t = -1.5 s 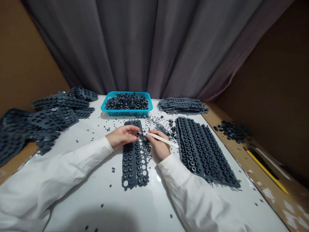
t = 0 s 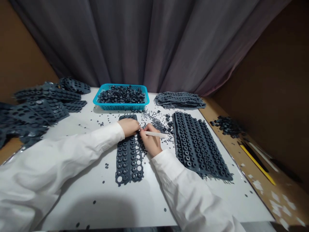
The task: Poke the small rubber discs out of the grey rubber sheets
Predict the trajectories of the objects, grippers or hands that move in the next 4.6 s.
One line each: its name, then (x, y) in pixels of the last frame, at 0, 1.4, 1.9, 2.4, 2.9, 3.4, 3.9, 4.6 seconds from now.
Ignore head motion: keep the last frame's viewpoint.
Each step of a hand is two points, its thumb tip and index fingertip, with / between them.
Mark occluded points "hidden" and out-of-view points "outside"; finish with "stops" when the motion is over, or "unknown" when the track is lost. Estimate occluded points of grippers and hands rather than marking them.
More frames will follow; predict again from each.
white poking tool: (155, 134) (155, 135) (156, 135) (161, 136) (159, 129) (155, 130) (155, 130) (155, 127)
left hand: (136, 133)/(136, 133) (136, 132)/(135, 135) (129, 113)/(127, 116) (129, 123)/(132, 120) (133, 119)/(134, 122) (137, 130)/(137, 127) (132, 113)/(131, 112) (133, 119)/(134, 117)
right hand: (143, 129)/(145, 135) (143, 130)/(145, 134) (142, 129)/(145, 134) (144, 127)/(147, 132) (144, 124)/(147, 128) (143, 126)/(145, 130) (143, 127)/(146, 131) (142, 121)/(144, 126)

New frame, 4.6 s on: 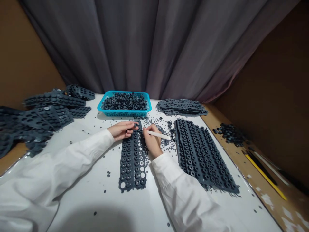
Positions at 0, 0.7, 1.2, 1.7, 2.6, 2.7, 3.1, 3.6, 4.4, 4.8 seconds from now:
left hand: (136, 126)/(137, 124) (134, 121)/(134, 124) (138, 133)/(140, 131) (139, 129)/(138, 130) (136, 117)/(137, 120) (135, 115)/(134, 116) (138, 118)/(140, 119) (143, 102)/(144, 99) (140, 122)/(141, 122) (137, 128)/(140, 126)

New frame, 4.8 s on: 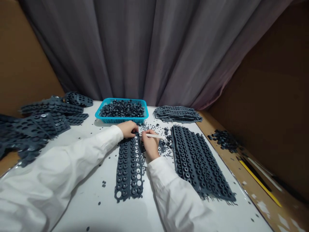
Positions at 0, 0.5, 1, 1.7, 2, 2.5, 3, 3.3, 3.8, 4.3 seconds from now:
left hand: (134, 135)/(137, 133) (136, 135)/(137, 135) (136, 134)/(136, 136) (134, 121)/(134, 124) (131, 124)/(135, 123) (136, 131)/(137, 130) (137, 131)/(138, 133) (137, 129)/(137, 131) (137, 131)/(138, 133) (137, 129)/(137, 130)

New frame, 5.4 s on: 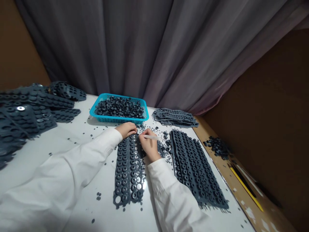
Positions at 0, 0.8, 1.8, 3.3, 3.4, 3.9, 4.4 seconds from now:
white poking tool: (151, 137) (164, 133) (153, 140) (153, 142) stops
narrow grey rubber sheet: (129, 166) (129, 161) (122, 185) (127, 187) stops
left hand: (136, 132)/(136, 134) (127, 186)/(126, 187) (134, 138)/(136, 135) (134, 136)/(133, 137) (134, 135)/(133, 136) (134, 134)/(134, 134) (135, 144)/(137, 141)
right hand: (143, 135)/(143, 137) (149, 128)/(150, 130) (144, 140)/(144, 140) (143, 141)/(145, 143) (143, 141)/(145, 143) (143, 141)/(144, 142) (144, 141)/(148, 144)

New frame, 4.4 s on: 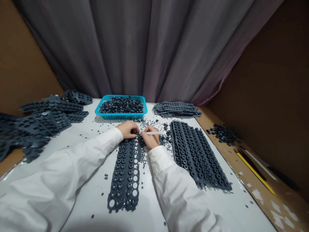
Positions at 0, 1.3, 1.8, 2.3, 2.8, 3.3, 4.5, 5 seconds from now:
small dark rubber disc: hidden hidden hidden (126, 116) (135, 114) hidden hidden hidden
left hand: (136, 136)/(138, 133) (137, 134)/(138, 134) (138, 133)/(137, 136) (127, 114)/(127, 118) (135, 111)/(138, 112) (137, 119)/(139, 118) (135, 130)/(134, 132) (134, 131)/(136, 130)

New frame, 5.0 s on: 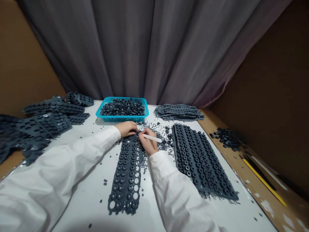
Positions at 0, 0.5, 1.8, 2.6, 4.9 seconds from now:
white poking tool: (152, 138) (153, 137) (153, 137) (151, 138) (159, 140)
left hand: (135, 133)/(137, 133) (134, 134)/(137, 134) (135, 133)/(137, 134) (136, 130)/(135, 132) (132, 122)/(135, 127)

